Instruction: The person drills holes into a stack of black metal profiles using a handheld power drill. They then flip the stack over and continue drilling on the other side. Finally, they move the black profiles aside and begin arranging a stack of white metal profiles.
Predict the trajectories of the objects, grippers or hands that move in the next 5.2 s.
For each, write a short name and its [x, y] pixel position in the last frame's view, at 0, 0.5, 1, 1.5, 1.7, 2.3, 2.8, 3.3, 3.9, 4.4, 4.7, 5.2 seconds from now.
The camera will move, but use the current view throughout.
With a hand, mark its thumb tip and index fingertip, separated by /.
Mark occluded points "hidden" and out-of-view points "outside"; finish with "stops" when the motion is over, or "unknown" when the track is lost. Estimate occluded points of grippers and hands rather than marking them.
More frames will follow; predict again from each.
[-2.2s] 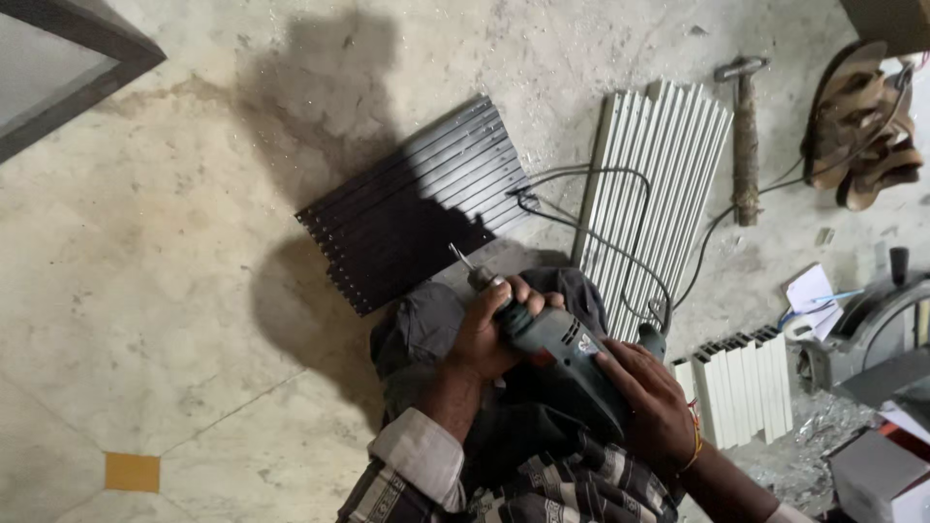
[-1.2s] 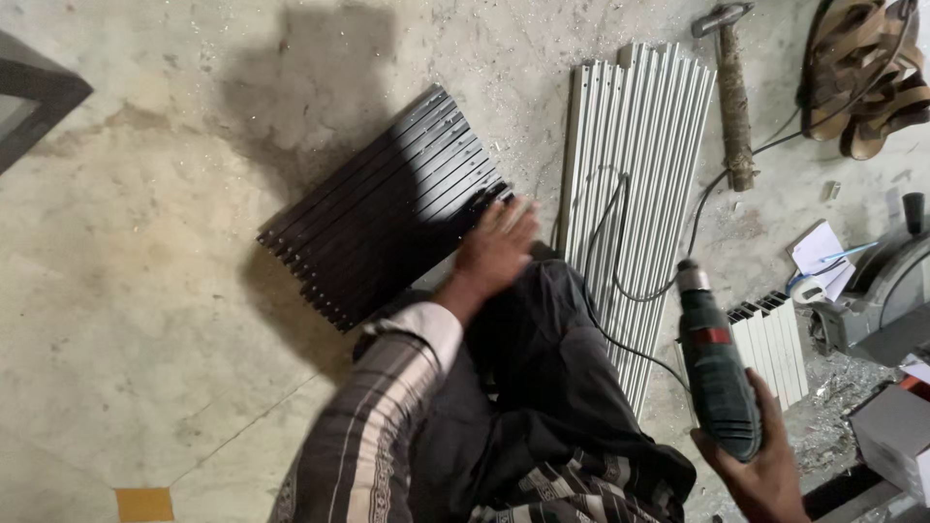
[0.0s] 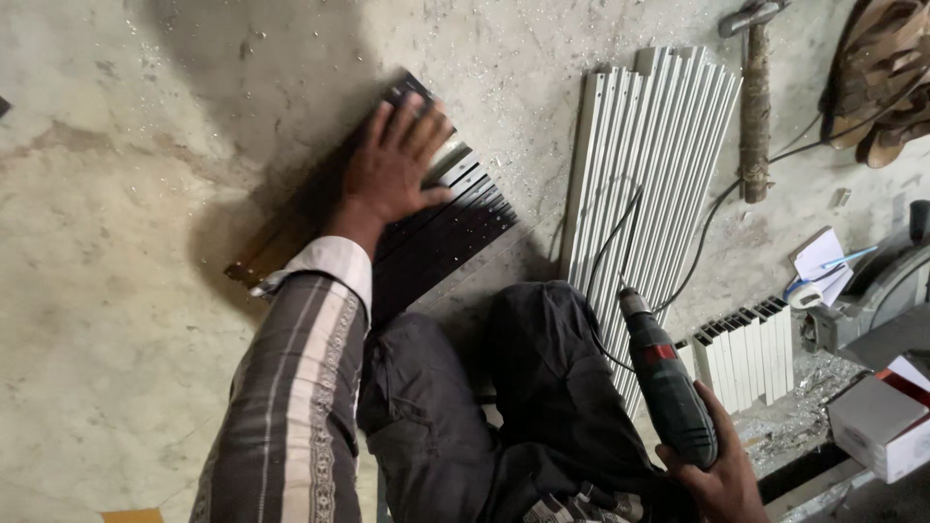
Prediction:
green corded power drill: [668, 384] [667, 377] [658, 372] [651, 373] [674, 374] [635, 333] [597, 302] [594, 297] [584, 298] [566, 288] [577, 292] [581, 290]
stack of black metal profiles: [378, 206] [372, 202] [369, 216] [377, 222] [377, 219] [379, 229] stops
left hand: [454, 198]/[450, 119] [388, 106]/[348, 64] [378, 140]/[356, 118] [399, 150]/[385, 134] [394, 155]/[383, 140] [457, 282]/[461, 222] stops
right hand: [664, 449]/[698, 386] [660, 441]/[694, 380] [652, 437]/[685, 375] [648, 444]/[682, 376] [674, 449]/[713, 382] [652, 408]/[681, 329] [614, 370]/[634, 295] [612, 369]/[627, 289] [601, 366]/[617, 282] [603, 360]/[587, 269] [613, 367]/[600, 277] [607, 360]/[603, 275]

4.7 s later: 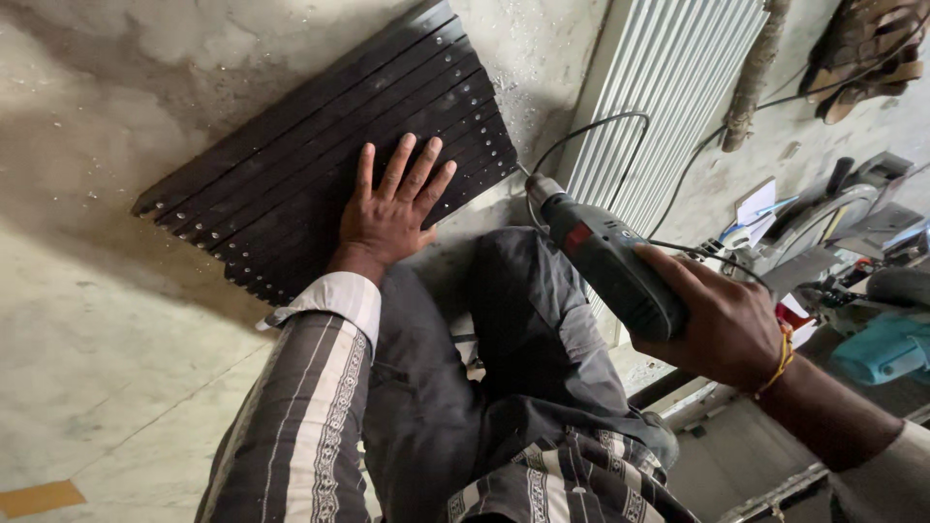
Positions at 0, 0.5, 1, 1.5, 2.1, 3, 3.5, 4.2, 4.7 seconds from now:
green corded power drill: [607, 259] [611, 256] [621, 255] [616, 248] [602, 239] [594, 244] [603, 243] stops
right hand: [637, 337]/[641, 247] [632, 331]/[641, 243] [650, 331]/[664, 239] [643, 323]/[656, 232] [630, 311]/[626, 215] [630, 309]/[606, 219] [646, 314]/[630, 222] stops

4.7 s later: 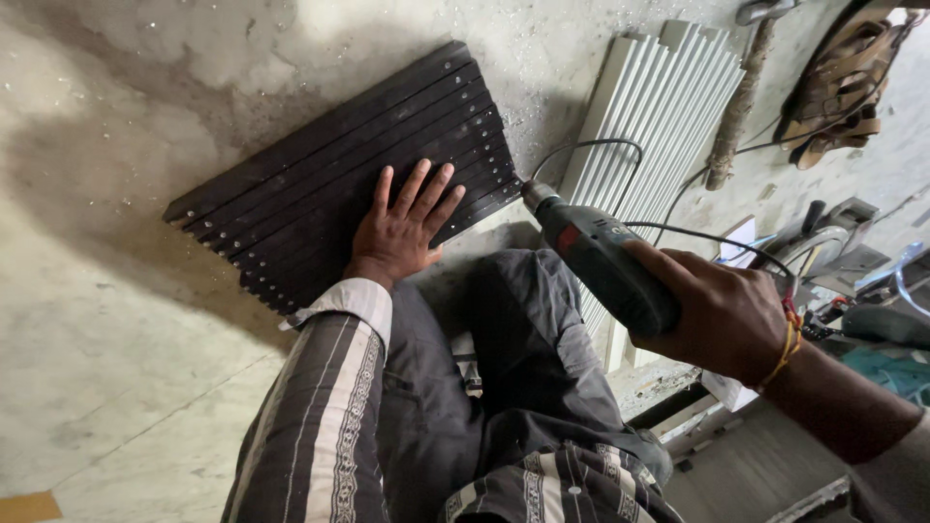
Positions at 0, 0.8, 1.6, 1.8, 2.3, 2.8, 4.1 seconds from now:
green corded power drill: [600, 261] [602, 258] [601, 249] [593, 249] [593, 250] [607, 251] [593, 240]
right hand: [636, 332]/[628, 242] [630, 320]/[609, 236] [634, 318]/[618, 223] [627, 315]/[611, 226] [621, 311]/[604, 226] [649, 320]/[627, 227] [619, 300]/[601, 221]

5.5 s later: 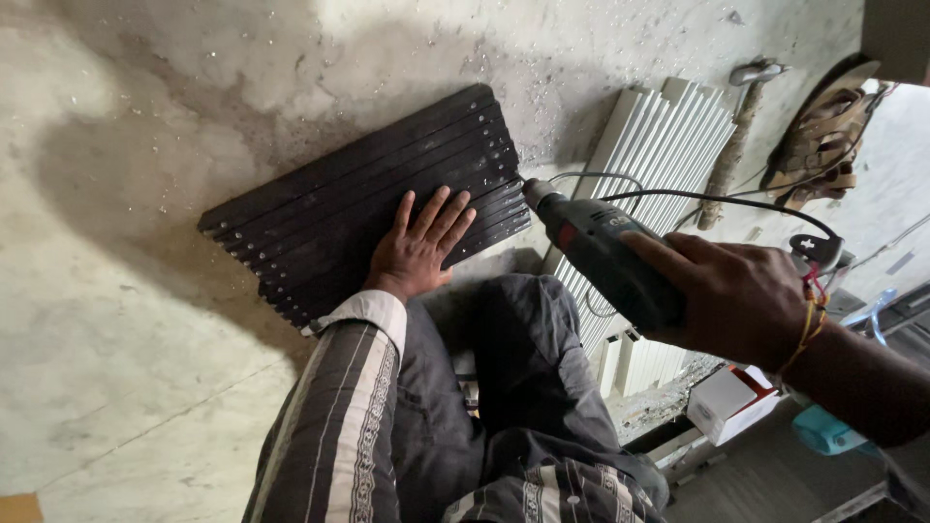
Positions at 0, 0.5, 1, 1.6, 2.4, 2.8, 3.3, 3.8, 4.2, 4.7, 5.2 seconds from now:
green corded power drill: [603, 253] [597, 250] [647, 271] [620, 243] [611, 242] [605, 241] [595, 233] [609, 234] [607, 237] [611, 227] [601, 228]
left hand: [451, 271]/[473, 209] [451, 271]/[474, 210] [464, 276]/[478, 212] [459, 183]/[417, 119] [460, 180]/[418, 117] [460, 181]/[418, 118] [461, 178]/[419, 117] [453, 172]/[418, 117] stops
right hand: [634, 323]/[618, 231] [625, 308]/[607, 225] [688, 345]/[674, 253] [649, 314]/[653, 228] [637, 310]/[634, 220] [636, 301]/[634, 222] [620, 286]/[601, 204] [640, 307]/[635, 215] [642, 306]/[639, 222] [643, 293]/[641, 207] [640, 292]/[625, 208]

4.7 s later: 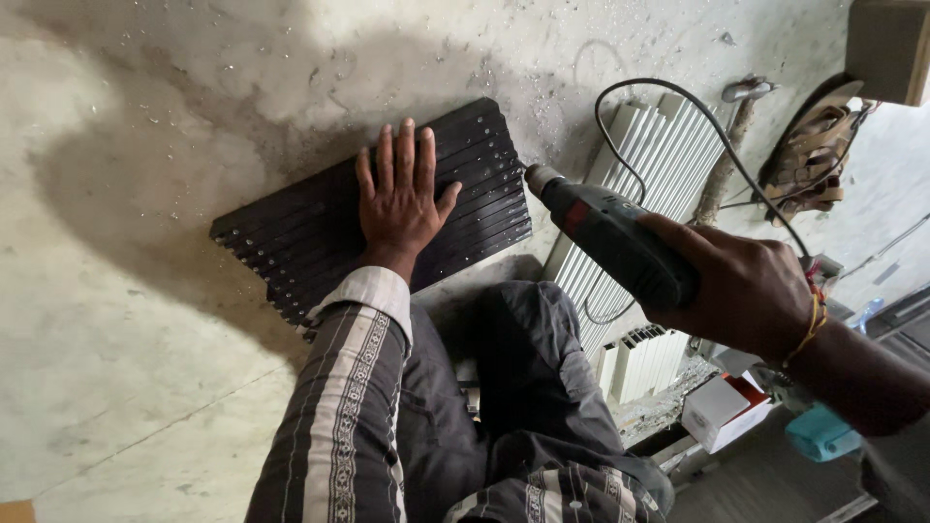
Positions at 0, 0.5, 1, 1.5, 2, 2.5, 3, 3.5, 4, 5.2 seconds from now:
green corded power drill: [613, 237] [604, 237] [614, 247] [603, 235] [604, 230] [606, 219] [600, 217] [620, 225] [609, 212] [604, 203]
right hand: [644, 300]/[642, 217] [641, 299]/[628, 218] [640, 301]/[622, 220] [636, 306]/[625, 213] [639, 292]/[627, 208] [645, 283]/[637, 199] [626, 268]/[613, 195] [665, 293]/[650, 204] [643, 278]/[636, 189] [645, 262]/[620, 181]

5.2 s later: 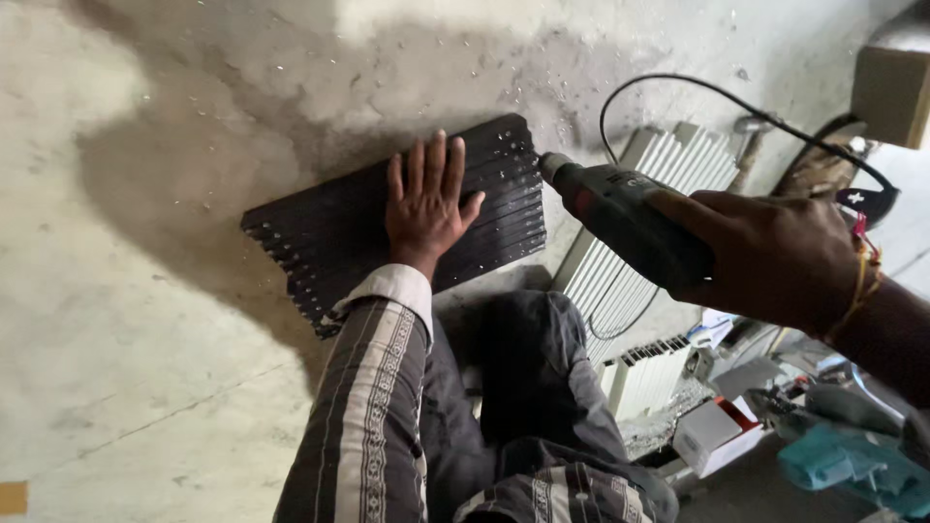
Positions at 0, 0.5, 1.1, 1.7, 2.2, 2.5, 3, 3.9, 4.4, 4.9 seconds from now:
green corded power drill: [628, 219] [630, 214] [621, 203] [618, 213] [639, 224] [635, 209] [631, 201] [638, 186] [614, 181] [721, 274]
right hand: [663, 277]/[645, 200] [670, 279]/[659, 192] [662, 263]/[642, 178] [654, 275]/[630, 189] [684, 285]/[650, 203] [681, 268]/[656, 189] [674, 267]/[651, 181] [677, 245]/[662, 159] [655, 239]/[630, 154] [737, 360]/[769, 272]

